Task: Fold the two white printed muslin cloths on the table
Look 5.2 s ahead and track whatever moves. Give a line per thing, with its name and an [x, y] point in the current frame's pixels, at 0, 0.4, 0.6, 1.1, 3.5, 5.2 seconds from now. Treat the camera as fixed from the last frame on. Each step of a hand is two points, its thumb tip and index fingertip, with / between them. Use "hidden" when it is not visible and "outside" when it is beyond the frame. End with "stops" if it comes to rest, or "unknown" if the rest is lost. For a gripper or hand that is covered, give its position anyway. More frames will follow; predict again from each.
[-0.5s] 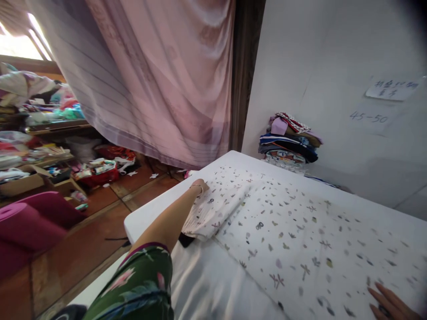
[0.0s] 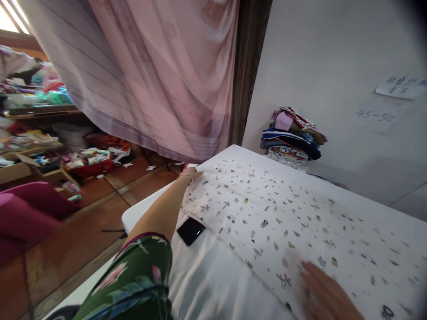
white printed muslin cloth: [314, 240] [297, 230] [297, 233] [287, 238] [300, 233] [339, 249]
left hand: [202, 174]/[196, 175] [186, 190]/[181, 187] [184, 187]/[180, 185] [179, 186]/[173, 187] [228, 168]/[224, 162] outside
right hand: [314, 305]/[306, 275] [267, 284]/[258, 269] [269, 284]/[257, 276] [252, 302]/[250, 299] [228, 274]/[225, 246] unknown

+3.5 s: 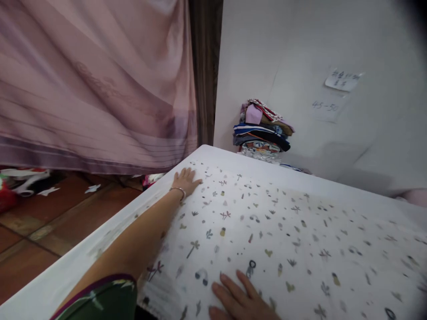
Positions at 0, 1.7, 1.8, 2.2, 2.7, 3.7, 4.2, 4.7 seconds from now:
white printed muslin cloth: [300, 249] [342, 257] [345, 258] [343, 256] [344, 262] [324, 254] [317, 261] [313, 257]
left hand: [200, 177]/[195, 169] outside outside outside outside outside outside outside

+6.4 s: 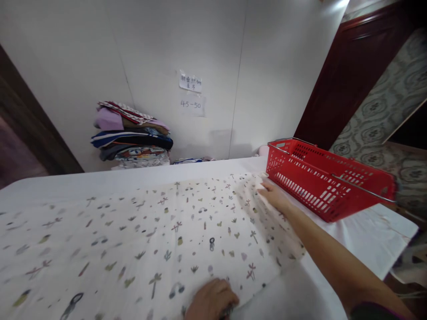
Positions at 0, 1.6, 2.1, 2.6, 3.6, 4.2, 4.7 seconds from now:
white printed muslin cloth: [157, 244] [134, 257] [122, 262] [108, 269] [94, 294] [93, 297] [142, 262]
left hand: outside/[244, 316] [174, 210]/[169, 207] unknown
right hand: [258, 190]/[256, 187] [217, 287]/[210, 266] [205, 282]/[203, 276] [173, 208]/[180, 198] [202, 180]/[204, 176] [208, 175]/[206, 173] [162, 150]/[161, 149]

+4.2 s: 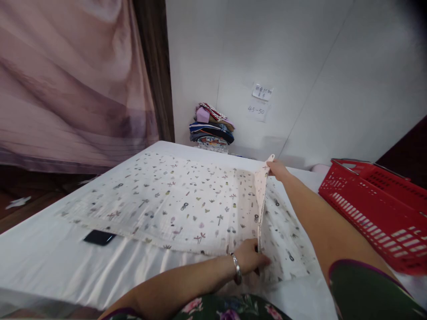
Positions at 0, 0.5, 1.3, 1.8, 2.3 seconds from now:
white printed muslin cloth: [193, 204] [210, 202] [169, 197] [158, 200] [166, 196]
left hand: [268, 265]/[271, 254] [200, 219]/[199, 214] [76, 195]/[82, 195] [61, 208]/[69, 206] [65, 210]/[67, 208]
right hand: [266, 165]/[266, 163] [242, 138]/[242, 137] [168, 143]/[167, 142] [147, 149]/[149, 148] [144, 190]/[140, 187]

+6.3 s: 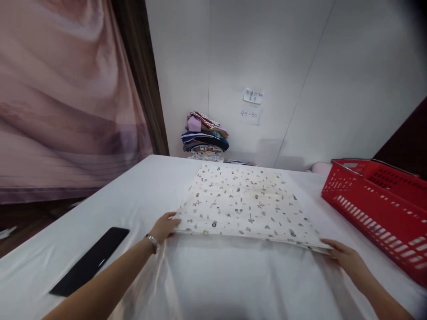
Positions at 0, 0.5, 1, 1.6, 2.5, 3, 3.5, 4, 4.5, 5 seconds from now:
white printed muslin cloth: [242, 203] [248, 223] [243, 221] [237, 215] [235, 218] [236, 215] [235, 215] [231, 216] stops
left hand: [183, 218]/[179, 214] [171, 252]/[169, 240] [175, 239]/[173, 237] [186, 219]/[186, 217] [186, 212]/[187, 211] [185, 216]/[186, 216] stops

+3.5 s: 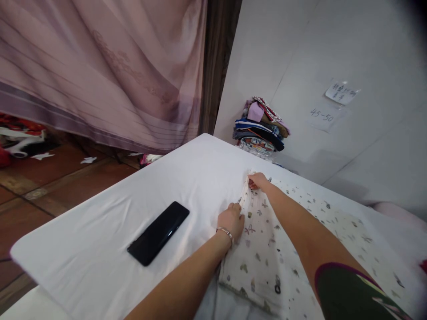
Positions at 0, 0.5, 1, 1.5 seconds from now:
right hand: [246, 176]/[247, 181] [248, 189]/[250, 192] [246, 196]/[248, 198] [243, 194]/[245, 196]

